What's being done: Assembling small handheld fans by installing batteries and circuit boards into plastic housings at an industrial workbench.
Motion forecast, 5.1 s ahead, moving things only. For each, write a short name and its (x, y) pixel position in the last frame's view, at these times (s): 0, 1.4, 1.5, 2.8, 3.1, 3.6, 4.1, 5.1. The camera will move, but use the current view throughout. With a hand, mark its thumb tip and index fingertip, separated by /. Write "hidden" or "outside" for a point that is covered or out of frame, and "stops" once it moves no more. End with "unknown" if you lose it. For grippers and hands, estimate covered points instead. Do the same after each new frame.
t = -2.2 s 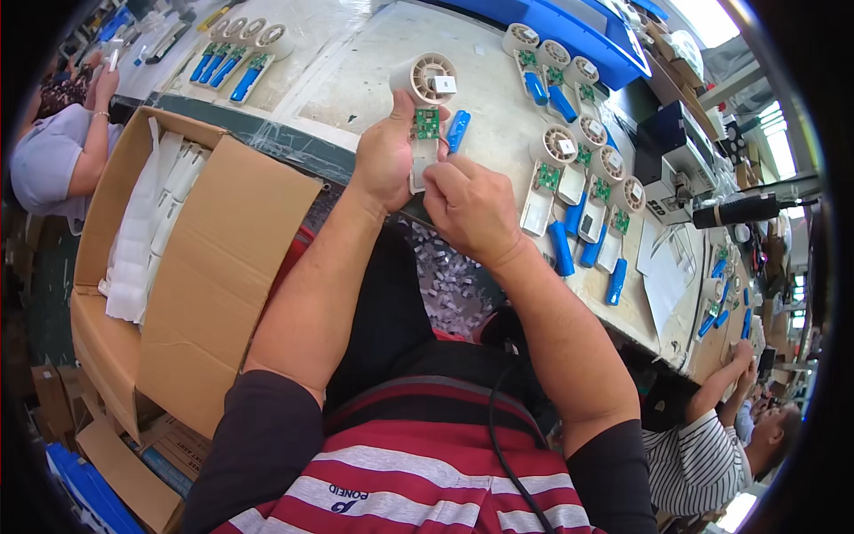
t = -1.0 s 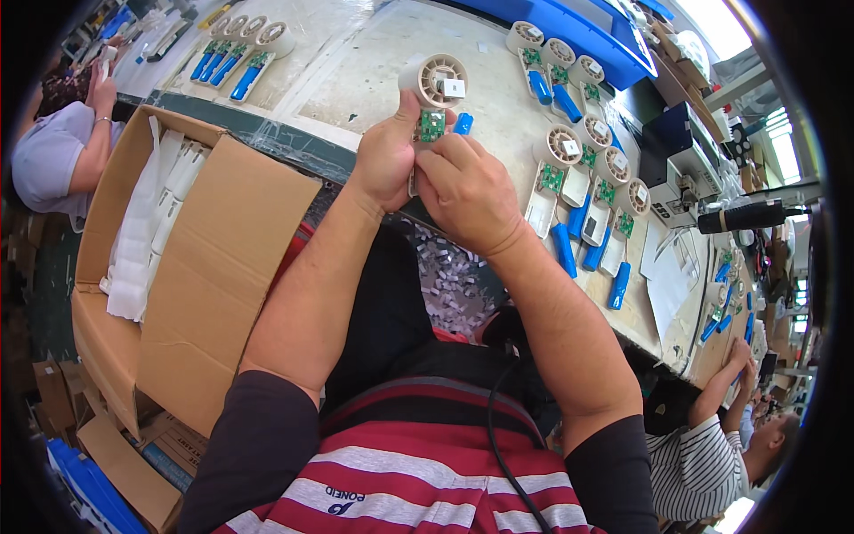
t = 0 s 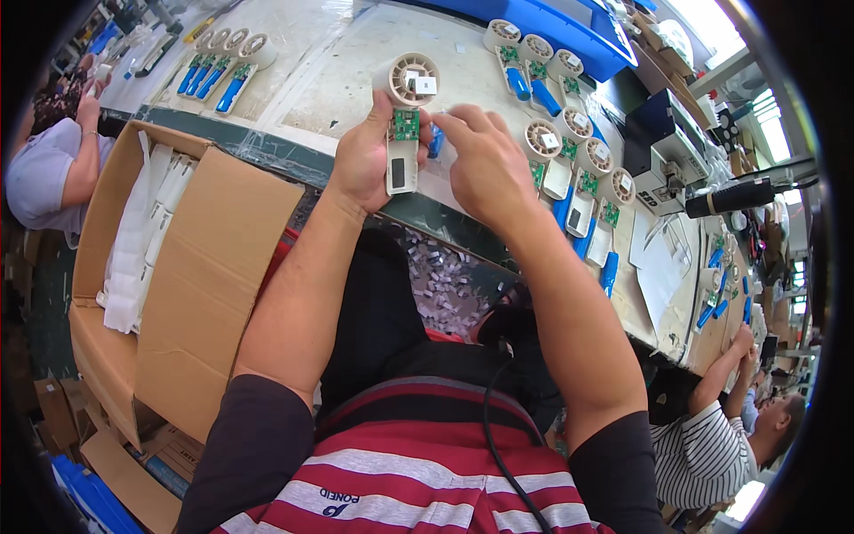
white handheld fan with wired blue battery: (404, 124) (374, 122) (374, 122) (379, 116) (375, 116) (371, 113) (366, 114) (362, 118)
left hand: (369, 90)/(423, 116) (330, 99)/(391, 109) (331, 98)/(391, 109) (395, 117)/(398, 111) (387, 115)/(397, 111) (386, 108)/(392, 117) (377, 104)/(385, 116) (380, 101)/(384, 118)
right hand: (452, 148)/(442, 128) (426, 204)/(425, 184) (423, 201)/(423, 179) (399, 180)/(410, 166) (411, 174)/(414, 166) (405, 165)/(409, 159) (399, 162)/(403, 157) (399, 157)/(405, 154)

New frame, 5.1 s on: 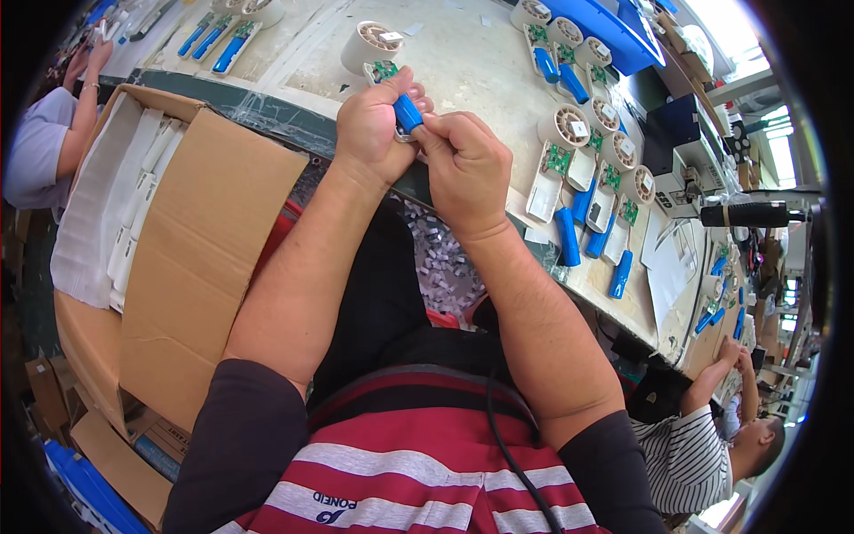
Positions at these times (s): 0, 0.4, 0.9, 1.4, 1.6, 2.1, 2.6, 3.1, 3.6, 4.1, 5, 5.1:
white handheld fan with wired blue battery: (387, 80) (390, 77) (403, 80) (437, 56) (333, 29) (275, 30) stops
white handheld fan with wired blue battery: (556, 160) (556, 160) (556, 160) (556, 160) (556, 160) (556, 160) (555, 149) (499, 136) stops
left hand: (400, 66)/(404, 85) (405, 67)/(407, 85) (415, 86)/(420, 80) (442, 83)/(429, 70) (325, 53)/(305, 37) (394, 42)/(366, 32) (546, 142)/(525, 133) (487, 113)/(487, 99) (489, 119)/(497, 111) (493, 120)/(506, 113) stops
right hand: (419, 128)/(427, 126) (421, 131)/(425, 129) (420, 134)/(424, 134) (444, 153)/(464, 134) (616, 182)/(610, 140) unknown

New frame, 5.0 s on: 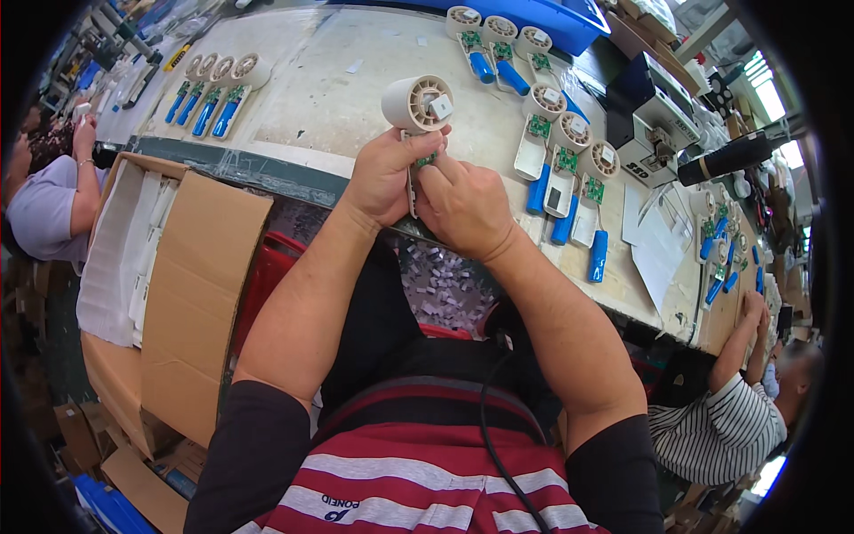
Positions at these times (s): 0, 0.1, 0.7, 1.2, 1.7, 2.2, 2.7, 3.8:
left hand: (428, 131)/(443, 126) (425, 130)/(442, 126) (425, 131)/(444, 130) (423, 131)/(445, 130) (422, 130)/(442, 128) (421, 126)/(441, 126) (418, 129)/(438, 128) (409, 121)/(429, 130)
right hand: (421, 189)/(430, 187) (426, 195)/(435, 193) (429, 214)/(426, 208) (433, 218)/(424, 210) (422, 199)/(423, 191) (417, 195)/(421, 190) (472, 231)/(474, 210) (434, 207)/(447, 183)

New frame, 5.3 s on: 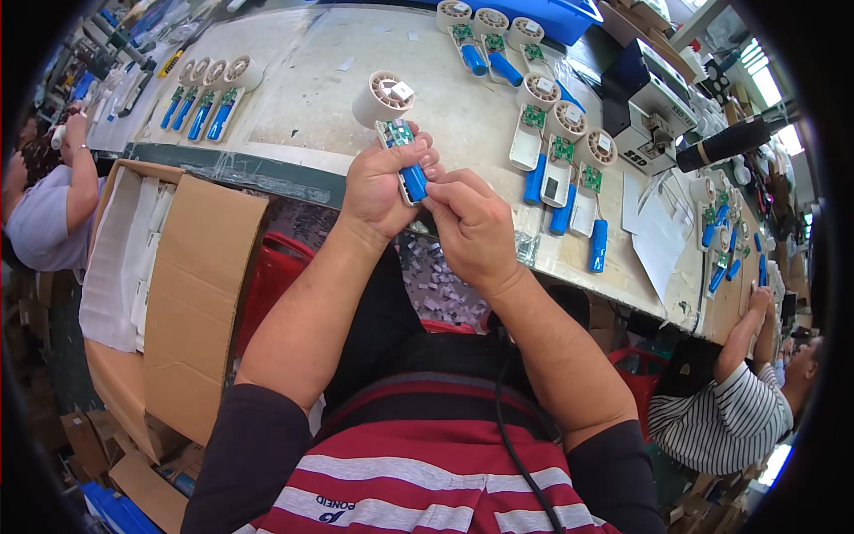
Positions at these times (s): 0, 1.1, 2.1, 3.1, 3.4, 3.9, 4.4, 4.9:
white handheld fan with wired blue battery: (398, 135) (241, 93) (248, 97) stops
white handheld fan with wired blue battery: (462, 33) (462, 33) (451, 32) (395, 129) (400, 120) (387, 111) (396, 110) (396, 110)
grey adhesive pad strip: (630, 203) (630, 203) (630, 203) (630, 203) (630, 203) (619, 194) (614, 225) (605, 278)
left hand: (419, 142)/(416, 124) (248, 102)/(231, 98) (463, 36)/(453, 34) (390, 110)/(405, 118) (397, 97)/(417, 109) (397, 88)/(381, 87) (590, 212)/(586, 195) (598, 287)/(610, 243)
right hand: (432, 199)/(430, 190) (741, 477)/(728, 480) (747, 421)/(731, 425) (462, 207)/(456, 183) (622, 235)/(622, 230) (620, 217)/(631, 226) (635, 257)/(630, 248) (630, 281)/(645, 274)

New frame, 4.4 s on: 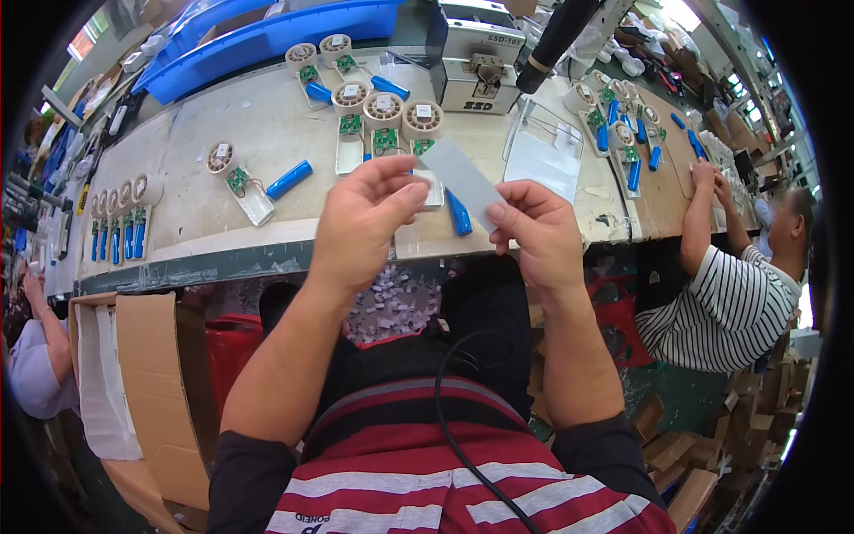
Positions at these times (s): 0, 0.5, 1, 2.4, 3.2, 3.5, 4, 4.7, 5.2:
grey adhesive pad strip: (463, 183) (464, 238) (435, 257) hidden (492, 156) stops
small grey adhesive pad: hidden (495, 214) (460, 230) (540, 185) (480, 233) (478, 234) (475, 236) (484, 235) (468, 243)
left hand: (415, 186)/(414, 171) (443, 253)/(455, 204) (447, 243)/(449, 233) (497, 131)/(477, 116) (472, 222)/(474, 222) (469, 222)/(475, 223) (464, 225)/(469, 227) (468, 230)/(466, 230) (439, 240)/(446, 223)
right hand: (493, 203)/(489, 196) (497, 229)/(501, 215) (473, 249)/(468, 232) (555, 191)/(546, 186) (496, 236)/(494, 223) (494, 236)/(492, 225) (487, 239)/(482, 225) (488, 244)/(480, 228) (478, 240)/(472, 236)

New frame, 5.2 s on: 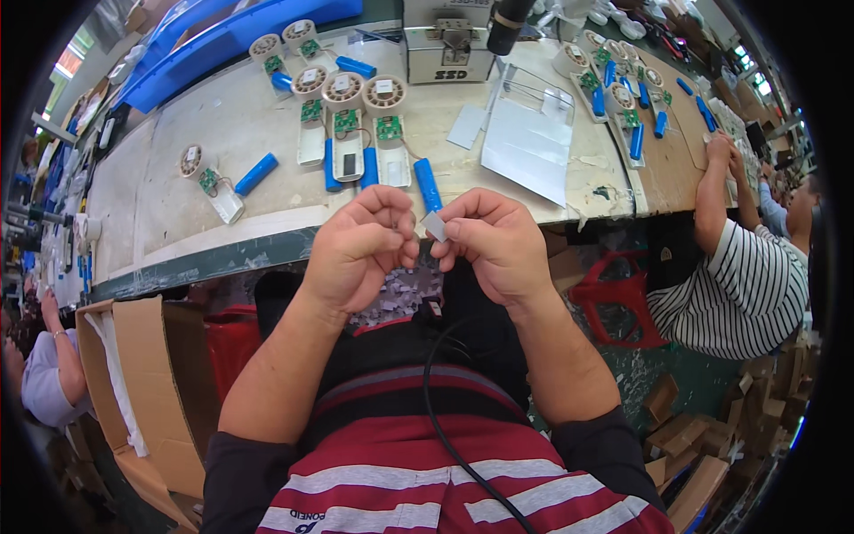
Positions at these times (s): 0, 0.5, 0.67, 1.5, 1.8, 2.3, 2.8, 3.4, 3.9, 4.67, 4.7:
small grey adhesive pad: (435, 226) (399, 226) (390, 223) (372, 236) (372, 240) (370, 240) (375, 242) (373, 239) (370, 240) stops
left hand: (401, 225)/(408, 205) (395, 237)/(396, 223) (390, 235)/(390, 216) (371, 244)/(367, 222) (373, 249)/(368, 228) (373, 256)/(367, 232) (373, 256)/(366, 236) (367, 256)/(367, 250) (359, 250)/(364, 248) (358, 254)/(358, 251) (358, 254)/(358, 251)
right hand: (446, 222)/(440, 218) (410, 222)/(405, 223) (404, 220)/(401, 220) (385, 245)/(388, 239) (387, 243)/(384, 241) (380, 246)/(380, 250) (384, 249)/(387, 248) (378, 252)/(382, 251) (377, 252)/(380, 251) stops

